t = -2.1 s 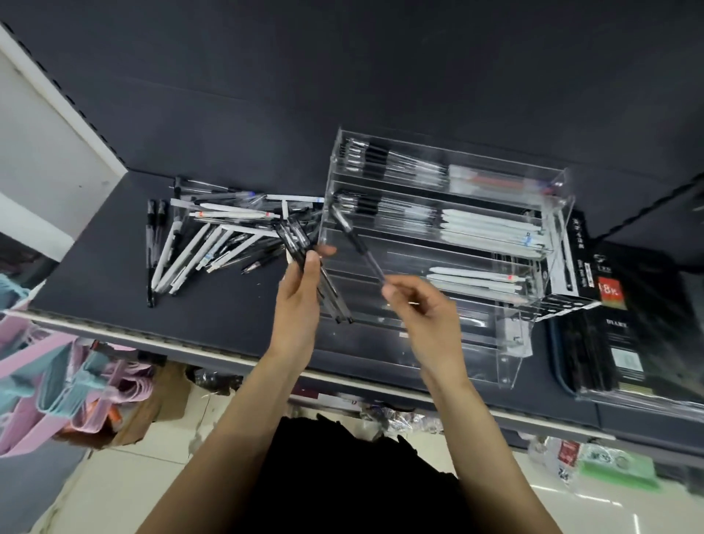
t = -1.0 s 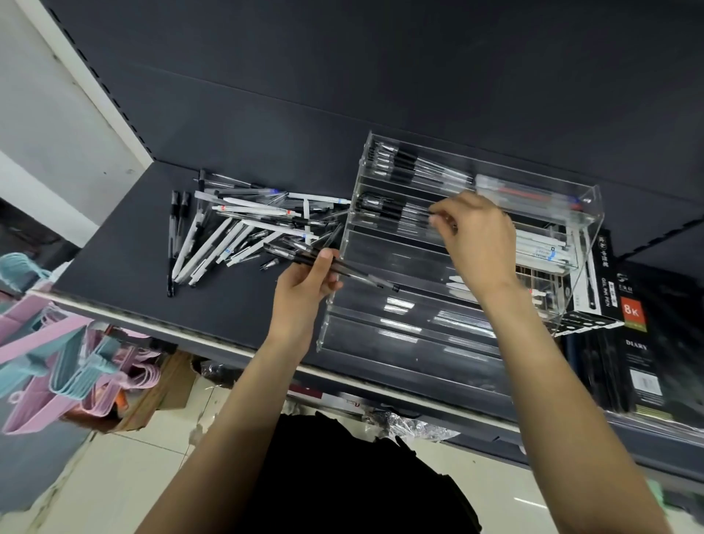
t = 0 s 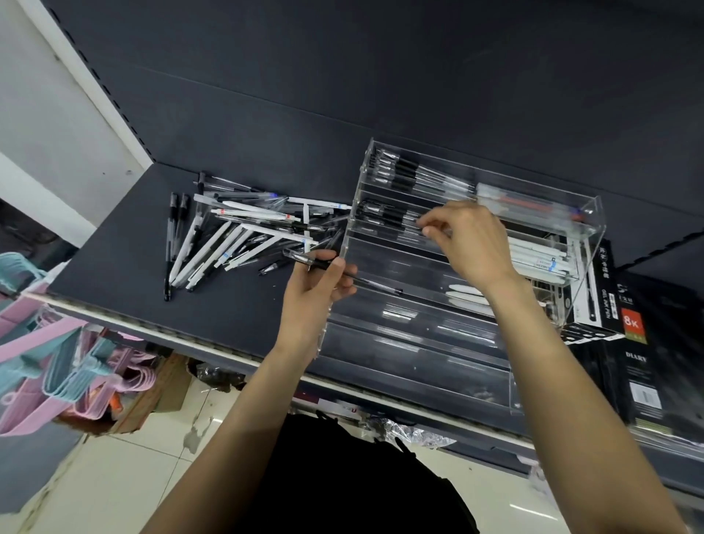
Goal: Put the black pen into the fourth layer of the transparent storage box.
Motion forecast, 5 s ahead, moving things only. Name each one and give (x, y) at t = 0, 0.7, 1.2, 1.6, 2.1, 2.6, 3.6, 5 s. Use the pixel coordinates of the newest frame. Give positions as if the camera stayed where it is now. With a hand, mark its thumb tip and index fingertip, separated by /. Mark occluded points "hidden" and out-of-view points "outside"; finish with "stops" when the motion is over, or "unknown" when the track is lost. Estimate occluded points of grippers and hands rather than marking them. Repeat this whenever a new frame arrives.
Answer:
black gel pen with clear barrel: (343, 273) (444, 225) (422, 216) (414, 271) (381, 278) (403, 283) stops
white pen with orange mark: (185, 248) (185, 248) (185, 248) (185, 248) (185, 248) (185, 248) (160, 226) (175, 275)
left hand: (338, 262)/(339, 258) (376, 238)/(376, 218) (388, 234)/(389, 221) (332, 244)/(341, 220) (337, 281)/(343, 248) (158, 262)/(151, 247) (162, 247)/(169, 257) (200, 293)/(228, 284)
right hand: (424, 227)/(418, 222) (489, 246)/(485, 240) (470, 224)/(465, 221) (459, 281)/(454, 277) (419, 282)/(403, 278) (268, 271)/(254, 261) (205, 258)/(205, 246) (185, 260)/(182, 242)

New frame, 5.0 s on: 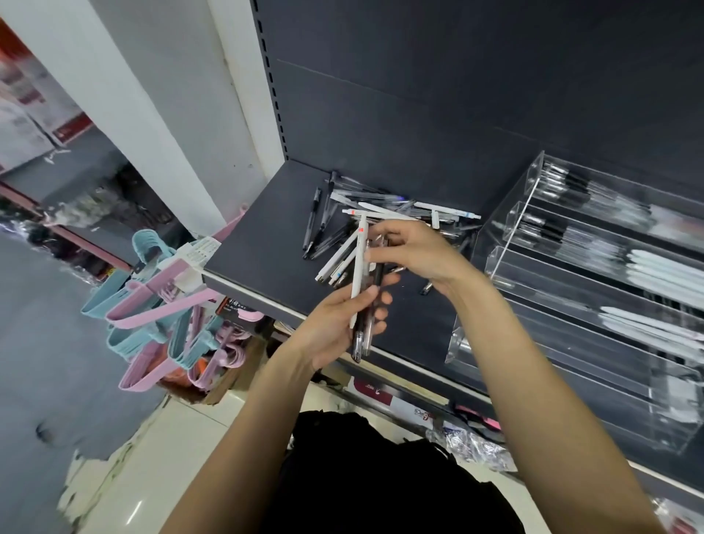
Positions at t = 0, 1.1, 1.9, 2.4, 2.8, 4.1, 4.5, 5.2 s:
white pen with orange mark: (359, 268) (299, 253) (374, 256) (466, 249) (554, 294) (652, 314) (675, 321) hidden
black gel pen with clear barrel: (371, 308) (325, 255) (387, 268) (424, 276) (527, 298) (625, 316) (631, 319) (555, 285)
black gel pen with clear barrel: (362, 314) (315, 257) (379, 268) (416, 274) (518, 299) (615, 318) (621, 323) (541, 320)
left hand: (378, 287)/(400, 281) (329, 260)/(330, 261) (365, 275)/(375, 279) (421, 265)/(442, 261) (539, 296)/(549, 287) (629, 314)/(636, 308) (639, 320)/(641, 310) (561, 310)/(523, 296)
right hand: (364, 255)/(359, 237) (361, 294)/(360, 295) (397, 221)/(407, 220) (489, 296)/(498, 290) (573, 338)/(586, 330) outside (689, 337)/(676, 325) (584, 295)/(563, 283)

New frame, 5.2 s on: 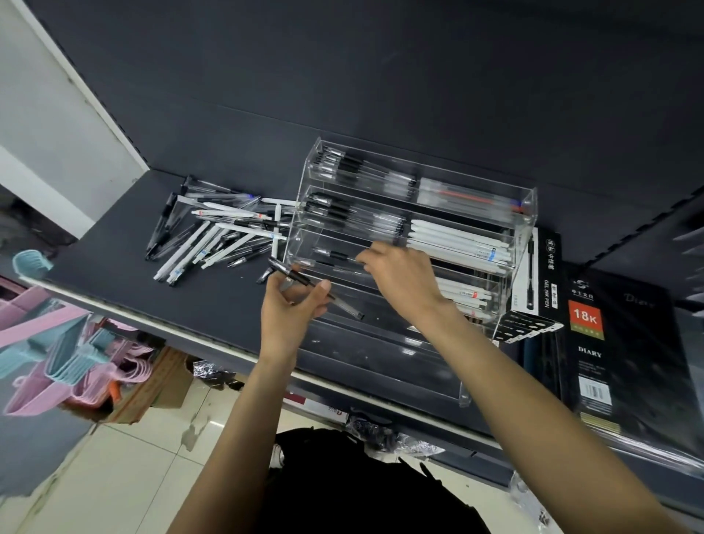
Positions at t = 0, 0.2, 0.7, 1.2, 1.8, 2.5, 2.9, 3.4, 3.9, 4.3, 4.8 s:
black gel pen with clear barrel: (316, 290) (315, 285) (341, 265) (358, 261) (344, 260) hidden hidden hidden hidden hidden hidden
bunch of black pens: hidden hidden hidden hidden hidden hidden hidden hidden (167, 234) (159, 228) (140, 236)
left hand: (325, 278)/(303, 270) (321, 277)/(306, 266) (320, 253)/(329, 255) (317, 256)/(317, 245) (326, 267)/(323, 264) (277, 265)/(288, 254) (115, 248)/(117, 241) (177, 245)/(155, 212) (163, 246)/(156, 234) (154, 233)/(151, 242) (136, 244)/(142, 252)
right hand: (372, 265)/(355, 256) (368, 261)/(348, 256) (353, 276)/(348, 262) (390, 264)/(381, 262) (356, 258)/(357, 253) (348, 260)/(340, 247) (202, 271)/(192, 257) (169, 241)/(194, 238) (179, 245)/(200, 227) (169, 237)/(190, 231) (161, 238)/(173, 250)

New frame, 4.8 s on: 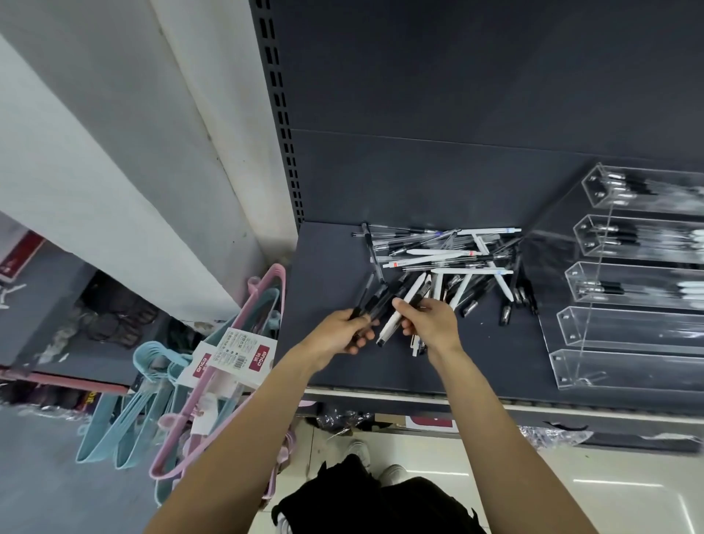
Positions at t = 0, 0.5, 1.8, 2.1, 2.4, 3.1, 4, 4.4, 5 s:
bunch of black pens: (368, 305) (395, 301) (454, 301) (445, 311) (442, 311) (425, 287) (465, 313) (470, 321) (480, 314)
white pen: (401, 308) (422, 298) (461, 293) (449, 307) (446, 303) (426, 275) (477, 297) (481, 307) (501, 311)
left hand: (369, 314)/(378, 323) (395, 316)/(399, 328) (457, 327)/(461, 333) (450, 338)/(434, 323) (436, 335)/(443, 349) (437, 304)/(448, 305) (471, 325)/(489, 325) (479, 326)/(489, 325) (494, 324)/(506, 349)
right hand: (394, 301)/(401, 311) (412, 289)/(419, 301) (481, 258)/(486, 214) (453, 274)/(456, 273) (518, 226)/(521, 237) (457, 323)/(456, 317) (452, 289)/(430, 293) (453, 300)/(441, 310) (488, 273)/(478, 288)

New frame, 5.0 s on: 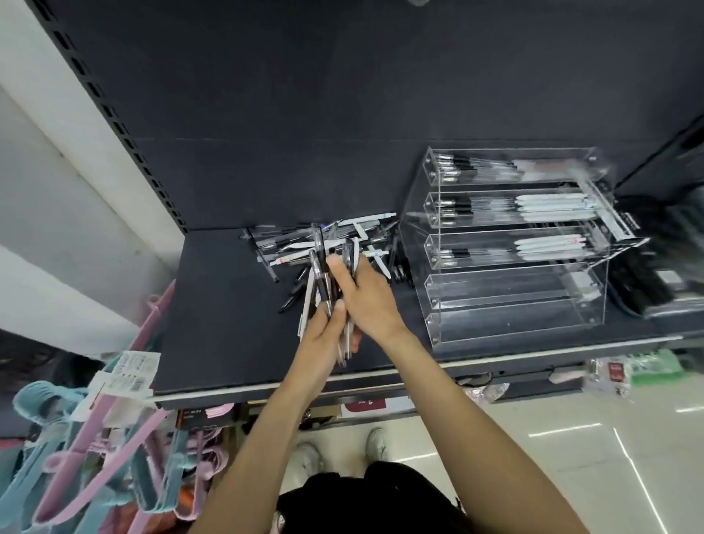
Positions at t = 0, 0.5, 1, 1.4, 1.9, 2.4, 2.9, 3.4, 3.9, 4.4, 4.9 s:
bunch of black pens: (332, 292) (396, 283) (531, 285) (511, 290) (501, 293) (505, 290) (509, 288) (528, 290) (468, 320) (465, 312) (482, 305)
white pen: (353, 286) (415, 277) (610, 258) (548, 240) (544, 239) (545, 236) (540, 239) hidden hidden hidden hidden
black gel pen with clear barrel: hidden hidden hidden hidden hidden hidden hidden (537, 283) (485, 226) (460, 247) hidden
left hand: (343, 299)/(355, 319) (408, 288)/(422, 296) (541, 289)/(553, 282) (516, 294)/(530, 285) (510, 295)/(519, 286) (514, 291)/(525, 283) (517, 288)/(529, 281) (536, 290)/(546, 282) (481, 315)/(480, 303) (476, 307)/(479, 292) (497, 302)/(505, 292)
right hand: (329, 254)/(337, 270) (422, 262)/(415, 282) (603, 257)/(606, 253) (561, 243)/(555, 236) (559, 242)/(556, 229) (564, 232)/(559, 229) (598, 257)/(584, 248) (551, 272)/(539, 265) (503, 235)/(493, 220) (482, 242)/(470, 247) (479, 284)/(469, 286)

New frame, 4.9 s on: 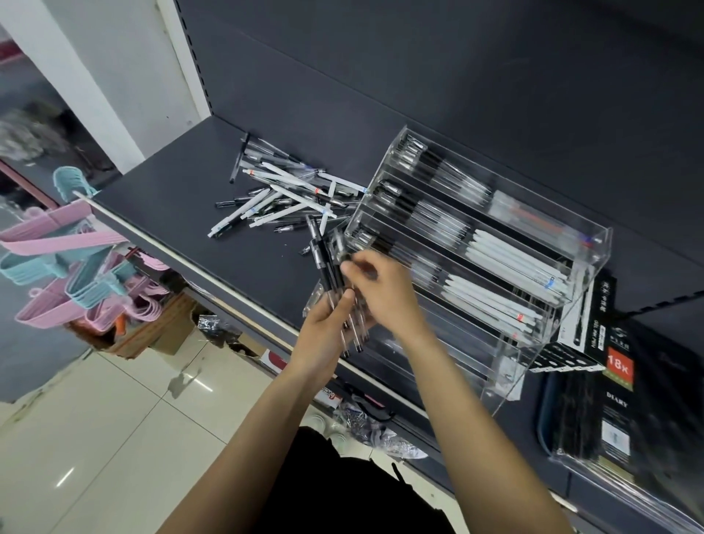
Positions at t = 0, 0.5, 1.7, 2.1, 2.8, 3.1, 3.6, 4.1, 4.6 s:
bunch of black pens: (334, 284) (282, 294) (302, 273) (312, 278) hidden hidden hidden hidden hidden
black gel pen with clear barrel: (350, 275) (362, 285) (365, 300) (365, 300) (365, 300) (365, 300) hidden hidden hidden
black gel pen with clear barrel: hidden hidden hidden (317, 262) (384, 236) (378, 241) hidden hidden hidden
black gel pen with clear barrel: hidden hidden hidden (308, 286) (310, 288) (310, 290) (355, 257) (392, 251) hidden
left hand: (351, 292)/(369, 290) (299, 297)/(315, 285) (315, 269)/(331, 263) (319, 272)/(344, 271) (308, 268)/(341, 276) (304, 274)/(332, 271) (357, 257)/(366, 251) (372, 255)/(375, 238) (317, 242)/(329, 234)
right hand: (343, 262)/(344, 264) (361, 283)/(357, 270) (376, 240)/(374, 232) (379, 236)/(372, 237) (397, 236)/(394, 224) (391, 240)/(382, 234) (367, 269)/(365, 258) (414, 253)/(409, 252) (387, 246)/(381, 230)

